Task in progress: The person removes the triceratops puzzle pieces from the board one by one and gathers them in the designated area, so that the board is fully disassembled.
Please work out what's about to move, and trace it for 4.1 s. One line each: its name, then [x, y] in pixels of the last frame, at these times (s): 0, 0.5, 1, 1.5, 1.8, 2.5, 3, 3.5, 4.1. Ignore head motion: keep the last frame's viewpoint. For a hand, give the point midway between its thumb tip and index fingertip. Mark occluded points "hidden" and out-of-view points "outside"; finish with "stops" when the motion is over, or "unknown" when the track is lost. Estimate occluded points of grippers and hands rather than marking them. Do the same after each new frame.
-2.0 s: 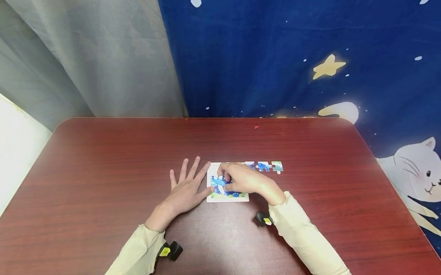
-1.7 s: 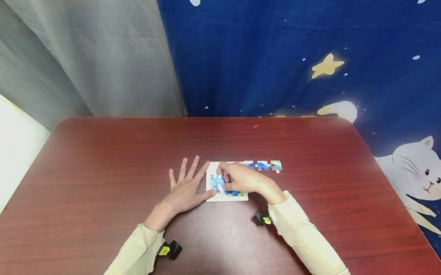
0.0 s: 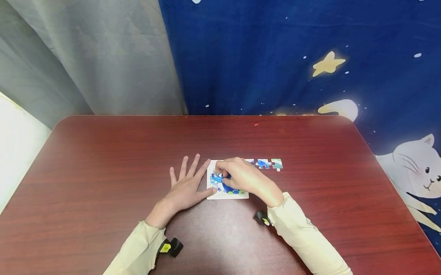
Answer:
light blue and white puzzle piece: [217, 179] [217, 179] [217, 179] [216, 179] [216, 179] [216, 178] [216, 178] [220, 171] [234, 158]
right hand: [218, 178] [218, 178] [218, 177] [217, 176] [217, 177] [216, 177] [216, 176] [220, 171] [236, 158]

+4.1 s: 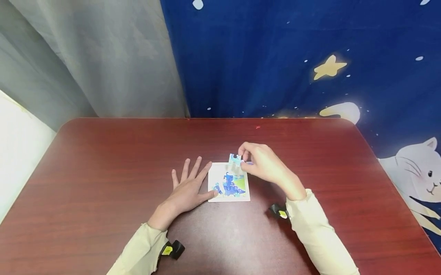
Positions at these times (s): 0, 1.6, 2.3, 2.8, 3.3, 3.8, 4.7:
light blue and white puzzle piece: [236, 160] [254, 178] [254, 178] [254, 178] [254, 179] [254, 179] hidden
right hand: [237, 161] [256, 177] [256, 177] [256, 177] [256, 177] [253, 174] [237, 182]

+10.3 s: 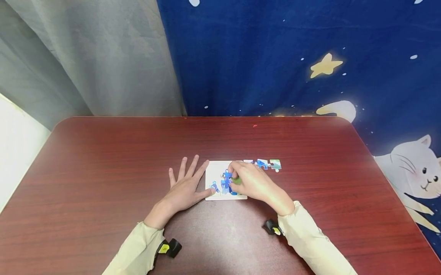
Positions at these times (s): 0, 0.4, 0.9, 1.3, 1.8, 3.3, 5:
dark blue puzzle piece: [227, 178] [232, 176] [246, 172] [256, 177] [260, 179] stops
right hand: [226, 180] [232, 178] [245, 174] [257, 180] stops

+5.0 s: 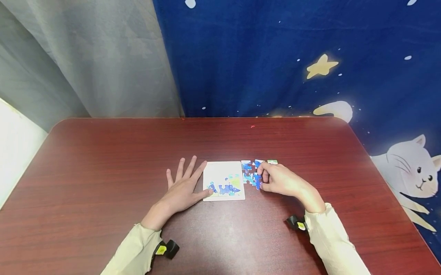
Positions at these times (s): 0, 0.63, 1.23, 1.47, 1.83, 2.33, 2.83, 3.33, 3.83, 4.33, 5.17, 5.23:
yellow-green and pale blue puzzle piece: [234, 180] [234, 180] [234, 180] [234, 180] [234, 180] [234, 180] [235, 180] [234, 178] [234, 178] [234, 178] [274, 177] [275, 177]
right hand: [256, 182] [261, 180] [263, 177] [261, 175] [243, 172] [231, 179] [231, 180] [231, 180] [230, 179] [231, 178] [273, 178] [274, 178]

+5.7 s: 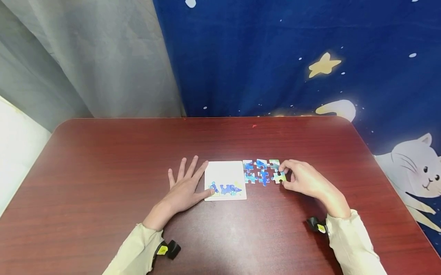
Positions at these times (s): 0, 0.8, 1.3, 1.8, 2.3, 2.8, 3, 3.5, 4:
right hand: [279, 178] [278, 180] [279, 180] [279, 179] [268, 176] [241, 181] [229, 185] [216, 189] [215, 191]

